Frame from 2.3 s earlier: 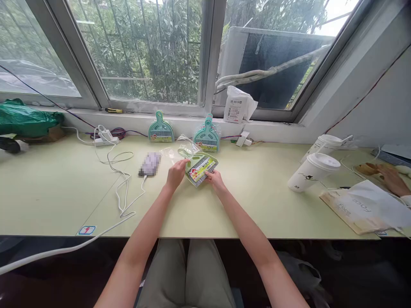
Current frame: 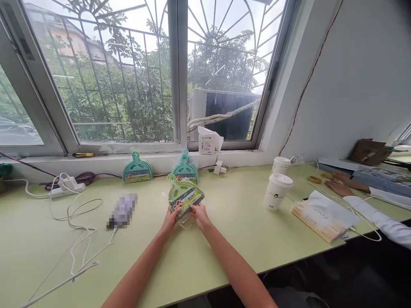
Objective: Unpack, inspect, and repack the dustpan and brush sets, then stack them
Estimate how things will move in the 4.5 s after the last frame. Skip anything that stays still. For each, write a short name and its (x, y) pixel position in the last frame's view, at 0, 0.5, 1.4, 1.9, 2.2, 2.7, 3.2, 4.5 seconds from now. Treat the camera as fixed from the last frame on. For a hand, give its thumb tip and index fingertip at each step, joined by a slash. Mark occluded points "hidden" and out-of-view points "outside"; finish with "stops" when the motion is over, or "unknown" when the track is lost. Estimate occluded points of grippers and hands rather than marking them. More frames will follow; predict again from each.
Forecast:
green dustpan and brush set: (184, 195) (167, 193) (176, 203) (181, 204) (184, 201) (192, 194) (189, 192) (184, 187)
clear plastic bag: (184, 199) (166, 197) (175, 204) (180, 205) (183, 202) (192, 194) (189, 192) (184, 187)
left hand: (183, 207)/(179, 200) (162, 206)/(163, 199) (168, 206)/(173, 204) (172, 211)/(174, 206) (176, 211)/(177, 203) (188, 214)/(180, 192) (181, 207)/(182, 203) (173, 196)/(174, 193)
right hand: (189, 203)/(192, 202) (191, 206)/(186, 191) (192, 204)/(187, 204) (195, 200)/(195, 202) (197, 202)/(196, 199) (203, 199)/(207, 195) (202, 199)/(206, 195) unknown

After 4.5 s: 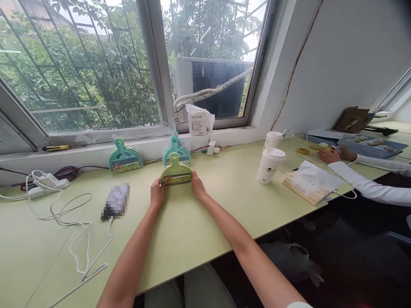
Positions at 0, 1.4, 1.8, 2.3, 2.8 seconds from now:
green dustpan and brush set: (176, 173) (176, 156) stops
clear plastic bag: (176, 173) (176, 156) stops
left hand: (166, 183)/(167, 179) (167, 167)/(160, 161) (167, 167)/(163, 163) (163, 175)/(160, 167) (164, 197)/(165, 185)

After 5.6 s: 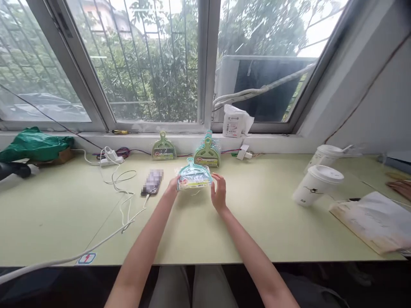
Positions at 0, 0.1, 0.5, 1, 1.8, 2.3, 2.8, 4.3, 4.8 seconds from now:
teal dustpan: hidden (199, 176) (200, 175) (207, 175) (199, 189) (205, 184) (209, 179) (203, 180) (205, 179)
teal hand brush: hidden (197, 173) (198, 173) (206, 172) (198, 184) (204, 181) (208, 175) (202, 176) (203, 175)
colorful label card: hidden (197, 184) (204, 183) (213, 183) (208, 192) (214, 186) (218, 184) (210, 185) (211, 184)
clear plastic bag: hidden (199, 177) (200, 178) (207, 174) (194, 170) (177, 175) (162, 179) stops
right hand: (213, 183)/(210, 175) (209, 183)/(205, 182) (209, 185)/(208, 192) (215, 184)/(218, 183) (212, 191)/(212, 187) (217, 187)/(219, 186) (220, 183)/(223, 184) (211, 185)/(215, 186) (212, 184)/(215, 186)

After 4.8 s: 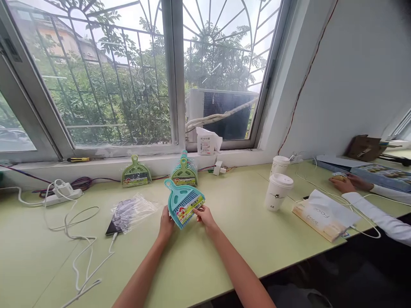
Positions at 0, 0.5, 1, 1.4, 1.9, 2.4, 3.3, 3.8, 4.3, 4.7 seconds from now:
teal dustpan: (184, 203) (183, 203) (185, 203) (179, 203) (183, 208) (181, 203) (183, 217) stops
teal hand brush: (182, 198) (182, 199) (182, 199) (178, 200) (182, 205) (184, 197) (217, 204) stops
colorful label card: (190, 208) (190, 209) (191, 209) (207, 200) (239, 205) stops
left hand: (176, 214)/(176, 208) (178, 214)/(177, 208) (179, 212)/(178, 206) (170, 206)/(173, 208) (170, 206)/(174, 206) (175, 211)/(177, 208) (164, 210)/(166, 207) (161, 208)/(161, 207) (165, 210)/(167, 205) (162, 217)/(167, 209)
right hand: (191, 208)/(195, 208) (192, 209)/(196, 209) (192, 209)/(196, 209) (203, 204)/(204, 208) (211, 199)/(211, 202) (183, 201)/(184, 198) (213, 200)/(212, 198) stops

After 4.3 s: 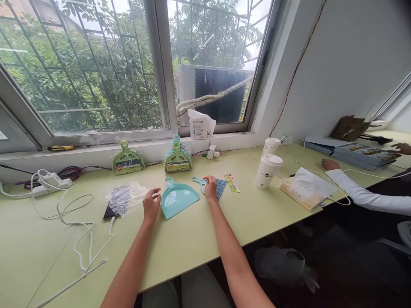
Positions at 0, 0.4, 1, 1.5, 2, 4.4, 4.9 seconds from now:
teal dustpan: (178, 198) (178, 198) (178, 200) (183, 196) (186, 194) (168, 193) (167, 193)
teal hand brush: (211, 187) (211, 187) (203, 189) (184, 197) (184, 192) (167, 190) (166, 191)
left hand: (160, 194)/(161, 189) (158, 200)/(162, 193) (157, 204)/(163, 195) (174, 206)/(172, 190) (163, 198)/(162, 191) (165, 195)/(161, 186) (164, 194)/(159, 186)
right hand: (210, 183)/(203, 179) (208, 184)/(205, 181) (200, 183)/(200, 178) (180, 190)/(178, 186) (183, 193)/(179, 188) unknown

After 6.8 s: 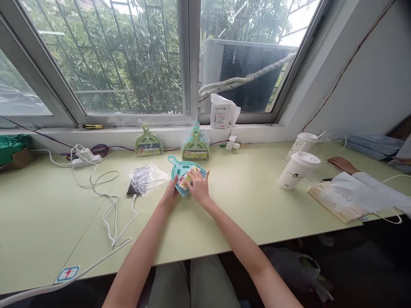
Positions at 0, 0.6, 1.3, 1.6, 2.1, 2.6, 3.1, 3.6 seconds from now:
teal dustpan: (186, 175) (183, 174) (198, 167) (202, 168) (201, 186) (185, 188) (195, 179) (189, 176)
teal hand brush: (183, 172) (182, 170) (196, 164) (200, 166) (198, 184) (183, 184) (193, 176) (187, 173)
colorful label card: (188, 179) (188, 178) (203, 171) (206, 171) (207, 185) (192, 186) (200, 179) (193, 180)
clear plastic bag: (148, 178) (148, 178) (150, 180) (171, 177) (168, 176) (167, 169) (170, 170) (175, 158)
left hand: (180, 175)/(182, 173) (182, 181)/(179, 173) (176, 179)/(176, 175) (188, 186)/(186, 182) (171, 183)/(173, 185) (165, 178)/(166, 178) (168, 178)/(170, 178) (168, 172)/(160, 167)
right hand: (189, 177)/(190, 169) (194, 177)/(201, 170) (205, 173)/(210, 170) (209, 173)/(214, 169) (211, 184)/(210, 177) (194, 185)/(196, 178) (201, 179)/(205, 173) (196, 181)/(199, 177)

